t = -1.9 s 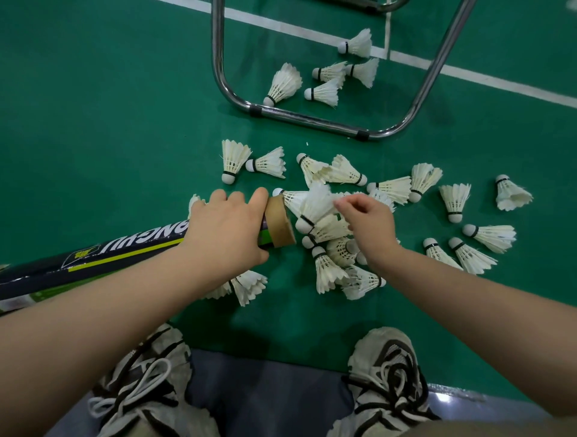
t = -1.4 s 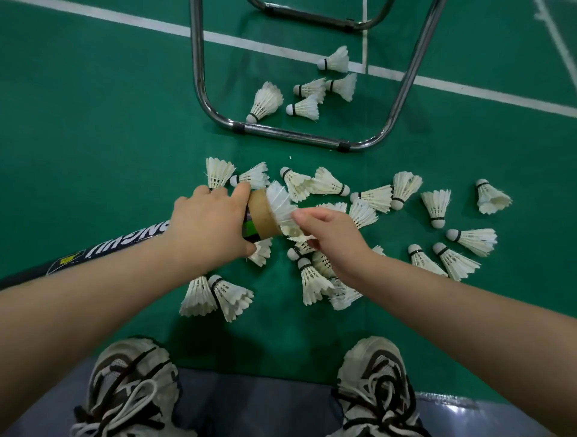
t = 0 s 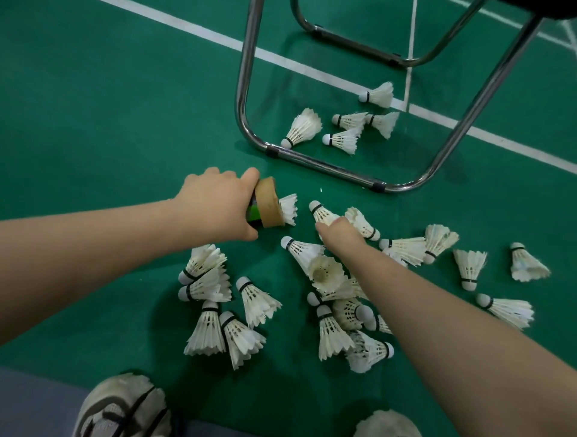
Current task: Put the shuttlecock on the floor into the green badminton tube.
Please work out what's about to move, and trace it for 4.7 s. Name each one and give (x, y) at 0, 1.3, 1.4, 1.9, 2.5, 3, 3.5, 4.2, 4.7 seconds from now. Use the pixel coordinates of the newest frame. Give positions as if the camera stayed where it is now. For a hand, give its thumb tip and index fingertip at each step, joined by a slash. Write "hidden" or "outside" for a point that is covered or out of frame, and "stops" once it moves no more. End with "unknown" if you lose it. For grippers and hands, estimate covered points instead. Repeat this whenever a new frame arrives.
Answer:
green and black shuttlecock tube: (259, 205) (243, 237) (243, 243) (230, 234) (224, 232) (231, 241) (266, 239) (286, 235) (289, 234)
white shuttlecock: (279, 208) (279, 208) (279, 208) (277, 205) (289, 218) hidden hidden hidden hidden
white shuttlecock: (360, 259) (360, 259) (360, 259) (360, 259) (360, 259) (360, 259) (362, 253) (364, 243) (324, 226)
left hand: (260, 229)/(250, 185) (246, 256)/(242, 213) (246, 259)/(245, 216) (233, 250)/(226, 209) (232, 251)/(220, 211) (238, 260)/(232, 216) (272, 261)/(266, 217) (291, 255)/(285, 215) (294, 256)/(287, 213)
right hand: (320, 224)/(331, 230) (232, 248)/(227, 251) (231, 264)/(223, 263) (288, 214)/(281, 218) (298, 215)/(308, 203) (248, 225)/(231, 243) (323, 208)/(332, 233) (370, 231)/(368, 238) (338, 211)/(322, 229)

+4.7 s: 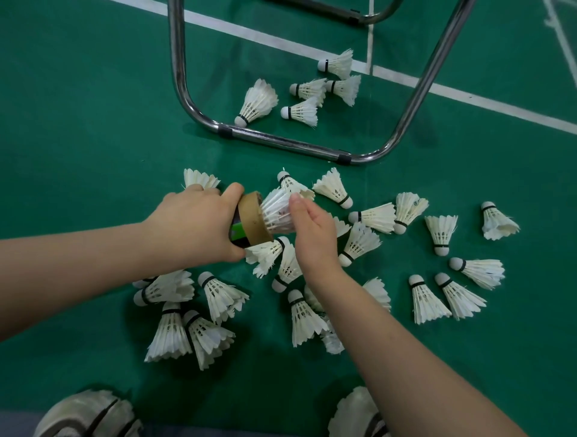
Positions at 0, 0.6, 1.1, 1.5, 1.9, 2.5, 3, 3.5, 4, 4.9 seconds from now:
green and black shuttlecock tube: (243, 223) (268, 232) (267, 237) (261, 233) (244, 225) (176, 248) (107, 283) (82, 283) (102, 295) (139, 293)
white shuttlecock: (360, 242) (360, 242) (357, 246) (354, 221) (263, 211) hidden hidden hidden hidden hidden
white shuttlecock: (207, 338) (207, 338) (207, 338) (207, 338) (207, 338) (207, 338) (207, 338) (207, 338) (207, 338) (182, 322)
left hand: (250, 246)/(238, 200) (279, 255)/(271, 204) (280, 257)/(272, 208) (275, 256)/(265, 207) (255, 248)/(241, 200) (182, 279)/(172, 230) (119, 317)/(92, 261) (93, 316)/(64, 263) (112, 325)/(84, 275) (149, 322)/(121, 273)
right hand: (292, 192)/(276, 214) (276, 201)/(272, 231) (358, 245)/(367, 236) (376, 197)/(380, 218) (263, 207)/(253, 236) (142, 291)/(141, 290) (165, 231)/(142, 254) (228, 260)/(221, 252) (291, 297)/(295, 258) (179, 368)/(167, 335)

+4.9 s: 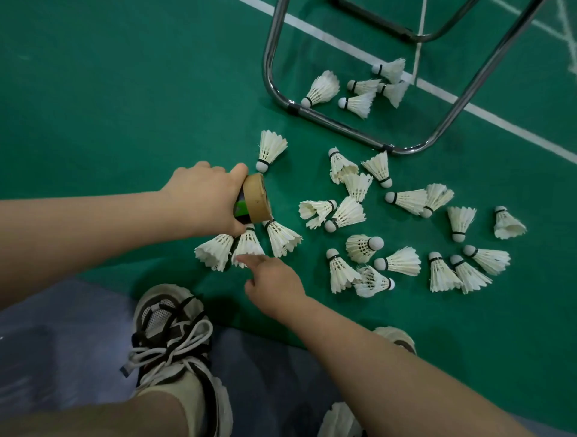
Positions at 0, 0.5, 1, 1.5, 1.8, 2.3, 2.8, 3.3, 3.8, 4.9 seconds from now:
green and black shuttlecock tube: (247, 201) (225, 187) (227, 188) (289, 197) (313, 194) (332, 179) (343, 163) (354, 179) (364, 181) (418, 109)
white shuttlecock: (373, 282) (373, 282) (373, 282) (373, 282) (373, 282) (373, 282) (377, 253) (377, 247) (431, 173) hidden
white shuttlecock: (215, 251) (219, 237) (257, 227) (247, 235) stops
white shuttlecock: (248, 248) (282, 246) stops
left hand: (251, 224)/(236, 184) (229, 210)/(212, 170) (232, 210)/(212, 170) (285, 218)/(277, 177) (305, 218)/(301, 173) (324, 206)/(325, 154) (338, 185)/(345, 141) (351, 195)/(359, 150) (360, 197)/(364, 159) (408, 149)/(413, 77)
right hand: (250, 277)/(238, 254) (199, 260)/(202, 239) (260, 225)/(261, 214) (268, 305)/(257, 295) (272, 272)/(258, 270) (313, 256)/(306, 259) (396, 257)/(404, 257) (388, 251)/(386, 244) (468, 164)/(457, 153) (446, 118)/(426, 108)

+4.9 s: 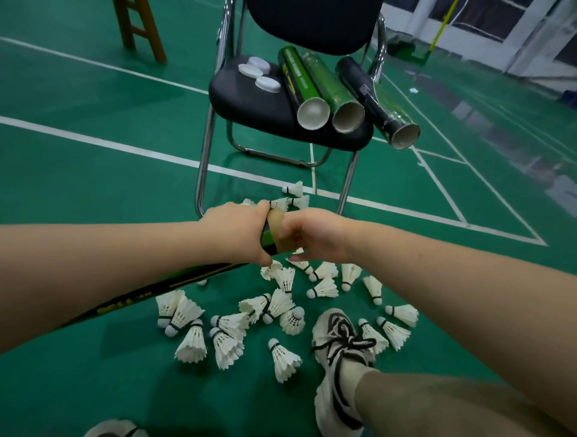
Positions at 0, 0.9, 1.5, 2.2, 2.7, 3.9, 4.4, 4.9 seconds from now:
green and black shuttlecock tube: (270, 234) (250, 210) (248, 203) (254, 213) (256, 199) (277, 205) (275, 207) (266, 203)
white shuttlecock: (273, 217) (273, 217) (275, 216) (273, 203) (263, 189) hidden hidden hidden
white shuttlecock: (300, 202) (300, 202) (300, 202) (300, 202) (300, 202) (300, 198) (298, 195) (281, 185)
left hand: (272, 256)/(262, 220) (248, 221)/(242, 202) (247, 209)/(239, 195) (258, 221)/(244, 208) (262, 209)/(247, 196) (278, 213)/(267, 199) (278, 214)/(267, 200) (270, 211)/(257, 196)
right hand: (278, 239)/(271, 235) (277, 200)/(277, 205) (277, 217)/(282, 217) (279, 198)/(276, 193) (269, 190)/(265, 186) (301, 203)/(294, 201) (303, 192)/(304, 184) (288, 182)/(283, 176)

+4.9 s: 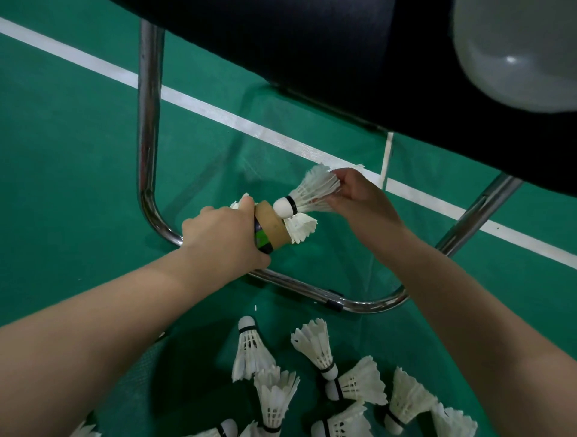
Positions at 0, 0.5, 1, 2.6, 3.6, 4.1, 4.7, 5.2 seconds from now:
green and black shuttlecock tube: (265, 232) (267, 223) (280, 238) (295, 215) (283, 218) (279, 219) (268, 246) (249, 244)
white shuttlecock: (308, 192) (286, 203) hidden hidden hidden hidden hidden hidden
white shuttlecock: (344, 177) (344, 177) (344, 177) (341, 186) (325, 201) hidden hidden hidden
left hand: (270, 249)/(248, 215) (275, 244)/(247, 211) (291, 255)/(269, 221) (300, 233)/(277, 197) (291, 237)/(269, 199) (289, 239)/(267, 193) (278, 260)/(256, 221) (262, 261)/(235, 226)
right hand: (324, 194)/(316, 176) (314, 240)/(276, 208) (286, 265)/(283, 267) (344, 207)/(343, 192) (342, 197)/(344, 180) (303, 241)/(276, 220) (278, 225)/(269, 241) (284, 230)/(280, 229)

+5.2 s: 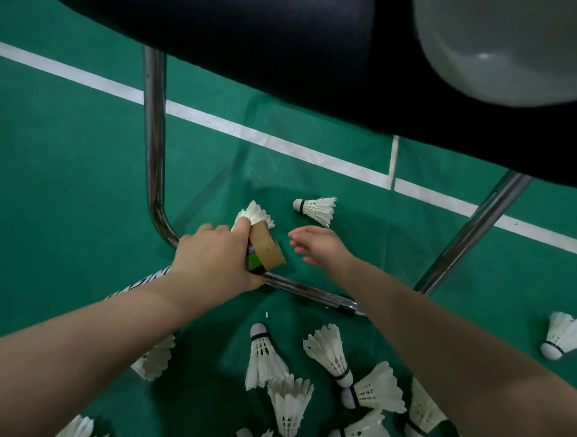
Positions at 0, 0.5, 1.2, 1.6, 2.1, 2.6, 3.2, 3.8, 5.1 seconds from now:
green and black shuttlecock tube: (258, 251) (243, 267) (232, 270) (237, 270) (236, 264) (254, 282) (266, 318) (239, 375) outside
long white shuttlecock stack: (254, 217) (246, 221) (279, 248) stops
white shuttlecock: (316, 209) (316, 209) (316, 209) (315, 209) (317, 210) (310, 222) stops
left hand: (271, 268)/(243, 234) (252, 280)/(231, 243) (245, 283)/(221, 250) (250, 283)/(227, 250) (249, 280)/(225, 245) (266, 300)/(244, 263) (273, 346)/(260, 299) (235, 401)/(240, 336) outside
right hand: (292, 235)/(288, 235) (255, 206)/(255, 210) (297, 238)/(294, 229) (322, 212)/(319, 211) (339, 211)/(337, 201) (324, 240)/(318, 229) (307, 309)/(300, 302) (299, 363)/(288, 350) outside

